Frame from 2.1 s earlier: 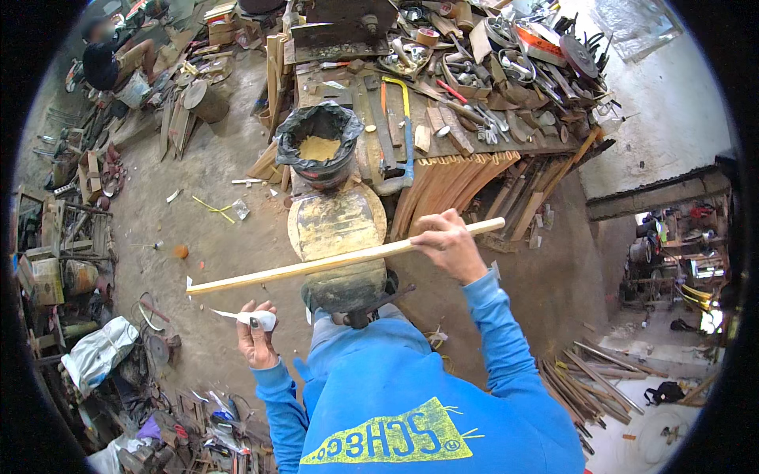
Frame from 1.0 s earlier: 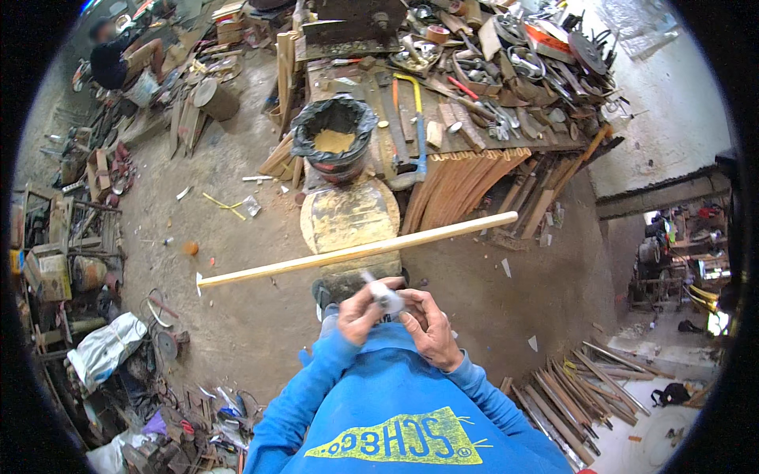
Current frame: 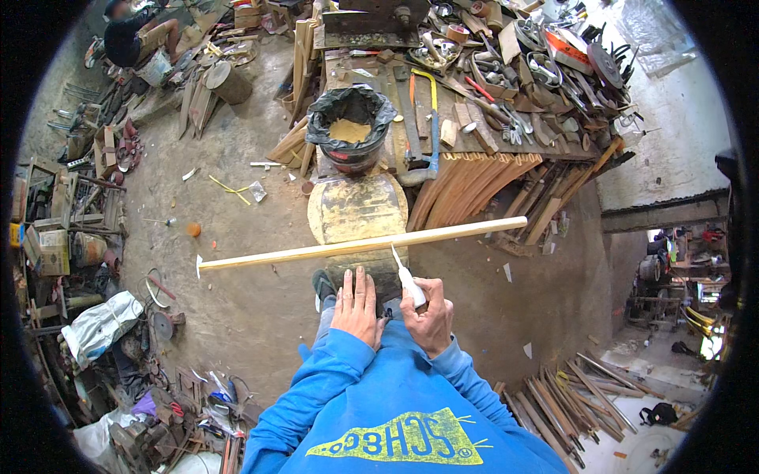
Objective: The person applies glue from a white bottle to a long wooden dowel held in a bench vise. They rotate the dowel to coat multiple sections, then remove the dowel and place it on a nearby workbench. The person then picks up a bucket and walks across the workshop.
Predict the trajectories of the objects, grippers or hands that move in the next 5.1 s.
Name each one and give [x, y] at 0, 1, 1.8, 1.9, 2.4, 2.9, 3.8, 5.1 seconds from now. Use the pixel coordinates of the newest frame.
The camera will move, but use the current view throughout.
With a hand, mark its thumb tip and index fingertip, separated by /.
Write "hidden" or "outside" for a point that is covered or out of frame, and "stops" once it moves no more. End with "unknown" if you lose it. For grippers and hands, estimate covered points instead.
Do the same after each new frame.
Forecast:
long wooden dowel: [362, 245] [362, 245] [362, 245] [362, 245] [362, 250] [402, 222] [453, 291] [567, 345]
white glue bottle: [410, 286] [463, 276] [394, 115] [354, 119] hidden hidden hidden hidden
metal vise handle: [416, 285] [416, 285] [407, 297] [407, 298] [405, 301] [326, 310] stops
right hand: [406, 295]/[417, 282] [459, 280]/[471, 274] [387, 122]/[419, 116] [387, 132]/[415, 129] [436, 287]/[413, 284] [397, 353]/[380, 367] [519, 321]/[520, 312] [576, 384]/[581, 376]

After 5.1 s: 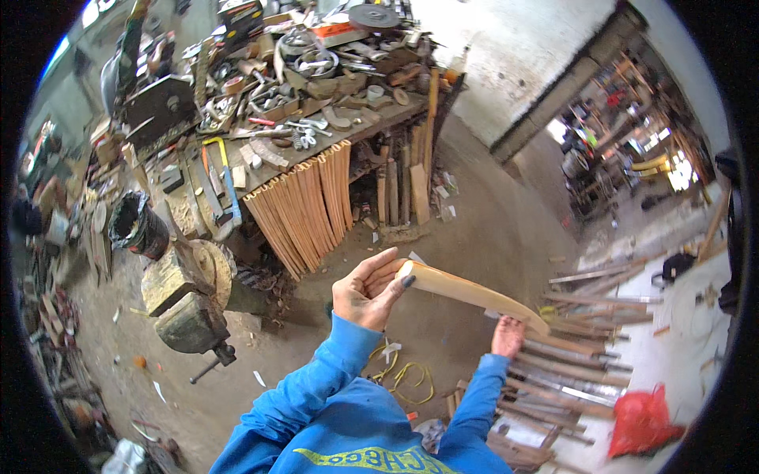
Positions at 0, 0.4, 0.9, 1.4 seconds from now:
long wooden dowel: [477, 295] [503, 219] [404, 153] [366, 195]
left hand: [401, 281]/[388, 252] [364, 241]/[360, 232] [347, 294]/[337, 294] [424, 374]/[431, 374]
right hand: [527, 324]/[527, 313] [633, 214]/[633, 204] [407, 147]/[414, 143] [366, 192]/[369, 188]

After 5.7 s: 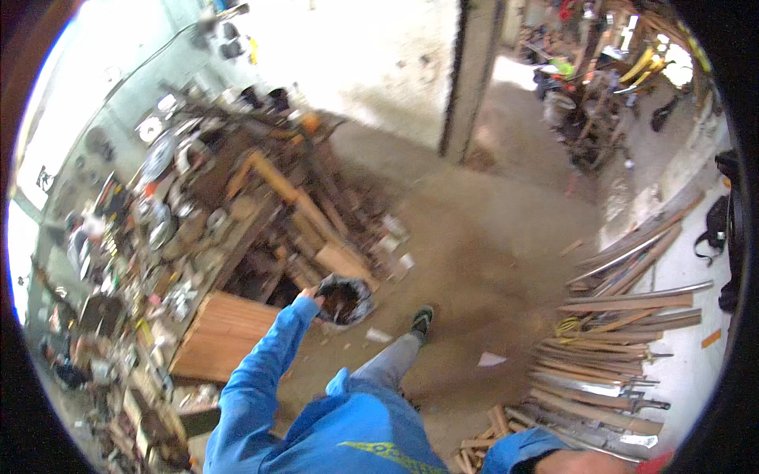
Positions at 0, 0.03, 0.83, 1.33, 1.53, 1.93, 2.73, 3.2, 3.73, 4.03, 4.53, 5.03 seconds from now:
bucket lined with black plastic: [344, 301] [351, 294] [538, 207] [554, 133] [550, 111] [537, 78] [510, 33] [489, 19] [462, 13] [453, 7] outside outside
left hand: [321, 299]/[323, 290] [332, 293]/[332, 284] [530, 198]/[524, 195] [546, 130]/[539, 128] [543, 109]/[535, 106] [534, 76]/[529, 77] [507, 34]/[502, 32] [488, 20]/[484, 18] [460, 16]/[457, 15] [449, 7]/[445, 9] [424, 25]/[425, 27] [399, 16]/[399, 17]

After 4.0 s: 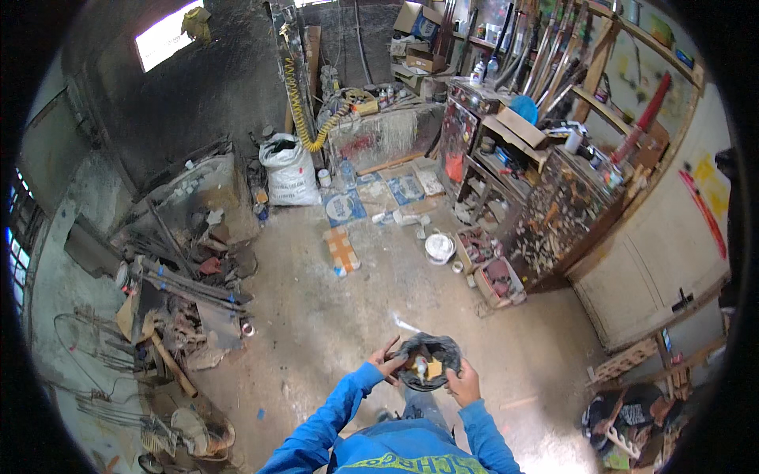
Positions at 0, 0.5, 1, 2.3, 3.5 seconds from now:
bucket lined with black plastic: [427, 361] [428, 179] [415, 115] [417, 105] [416, 105]
left hand: [399, 359]/[394, 341] [340, 315]/[341, 321] [350, 206]/[350, 207] [409, 105]/[410, 102] [414, 106]/[411, 108]
right hand: [447, 370]/[448, 361] [440, 185]/[443, 185] [419, 118]/[425, 122] [422, 126]/[425, 130] [427, 142]/[428, 150]

